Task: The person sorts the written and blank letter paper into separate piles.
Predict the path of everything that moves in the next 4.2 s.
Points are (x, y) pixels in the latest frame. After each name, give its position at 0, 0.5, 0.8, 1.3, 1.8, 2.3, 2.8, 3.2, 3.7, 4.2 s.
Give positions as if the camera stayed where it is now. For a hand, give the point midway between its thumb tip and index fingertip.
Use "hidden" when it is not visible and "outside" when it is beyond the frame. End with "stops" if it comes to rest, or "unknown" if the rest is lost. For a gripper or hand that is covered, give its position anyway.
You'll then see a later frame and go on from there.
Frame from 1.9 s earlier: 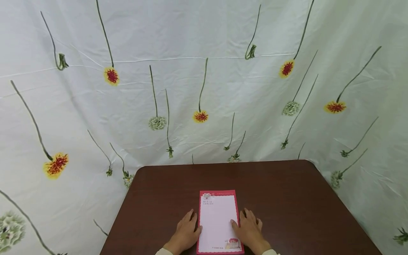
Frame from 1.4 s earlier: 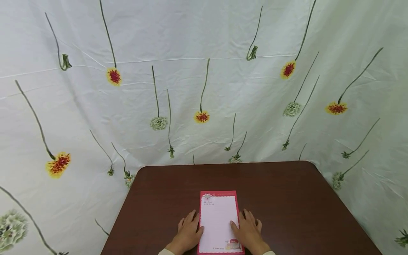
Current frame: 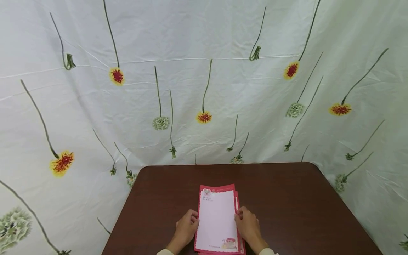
red-bordered letter paper with writing: (217, 219) (200, 215) (185, 216) (173, 219) stops
left hand: (191, 216) (174, 212) (158, 214) (146, 217) (143, 216) (144, 220) (144, 221) (152, 216) (176, 211) (193, 216)
right hand: (228, 213) (210, 210) (195, 210) (183, 211) (182, 212) (182, 216) (182, 217) (187, 208) (217, 201) (229, 210)

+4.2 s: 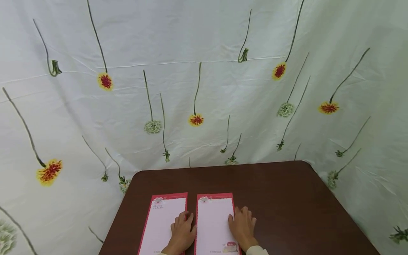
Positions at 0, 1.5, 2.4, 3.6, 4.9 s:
blank red-bordered letter paper: (215, 224) (213, 224) (216, 221) (257, 217) (262, 221)
left hand: (188, 220) (191, 221) (194, 216) (237, 222) (239, 231)
right hand: (224, 212) (223, 216) (227, 211) (268, 208) (273, 215)

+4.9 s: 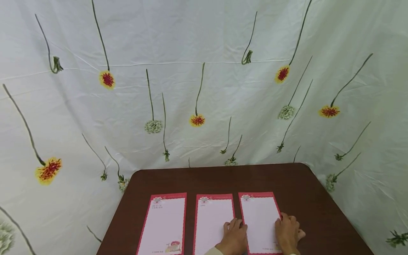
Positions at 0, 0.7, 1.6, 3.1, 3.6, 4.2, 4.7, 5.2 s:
red-bordered letter paper with short writing: (215, 225) (215, 225) (215, 225) (215, 223) (208, 219) (187, 220) (173, 221) (170, 222)
left hand: (238, 232) (235, 226) (191, 218) (190, 215) (183, 210) (161, 212) (146, 215) (141, 216)
right hand: (272, 216) (262, 212) (226, 217) (224, 213) (217, 210) (196, 210) (183, 212) (179, 213)

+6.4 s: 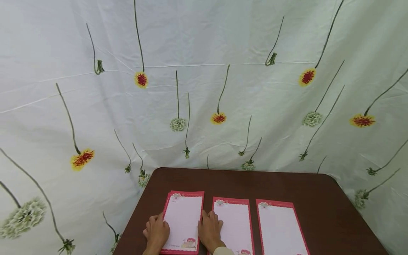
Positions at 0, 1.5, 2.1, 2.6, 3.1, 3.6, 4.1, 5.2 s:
left hand: (156, 217) (163, 212) (192, 216) (204, 223) (205, 224) (206, 224) (205, 223) (208, 221)
right hand: (192, 215) (203, 208) (232, 211) (238, 219) (240, 221) (239, 221) (239, 219) (241, 214)

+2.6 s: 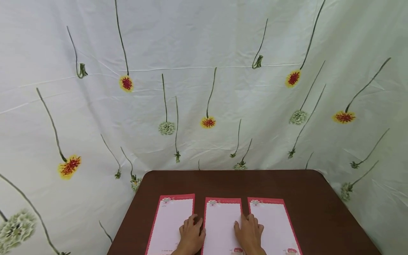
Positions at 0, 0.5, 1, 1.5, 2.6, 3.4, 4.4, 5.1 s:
blank red-bordered letter paper: (223, 227) (223, 227) (223, 227) (223, 227) (225, 225) (244, 220) (269, 224) (271, 227)
left hand: (196, 224) (198, 225) (198, 225) (198, 224) (201, 221) (220, 220) (246, 231) (249, 235)
right hand: (231, 218) (232, 220) (232, 220) (232, 219) (234, 213) (252, 210) (279, 216) (283, 219)

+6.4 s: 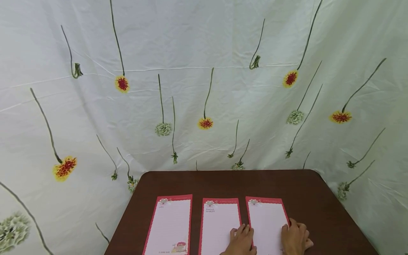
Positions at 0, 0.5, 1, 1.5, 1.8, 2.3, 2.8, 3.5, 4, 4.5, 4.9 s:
red-bordered letter paper with writing: (221, 227) (221, 227) (221, 227) (221, 227) (221, 227) (221, 227) (218, 230) (216, 226) (205, 222) (189, 219) (176, 219)
left hand: (246, 238) (239, 230) (224, 225) (202, 221) (198, 222) (197, 223) (197, 222) (196, 217) (186, 215) (170, 214) (157, 214)
right hand: (281, 221) (271, 213) (253, 210) (236, 219) (233, 221) (231, 222) (232, 221) (230, 214) (219, 210) (203, 209) (193, 210)

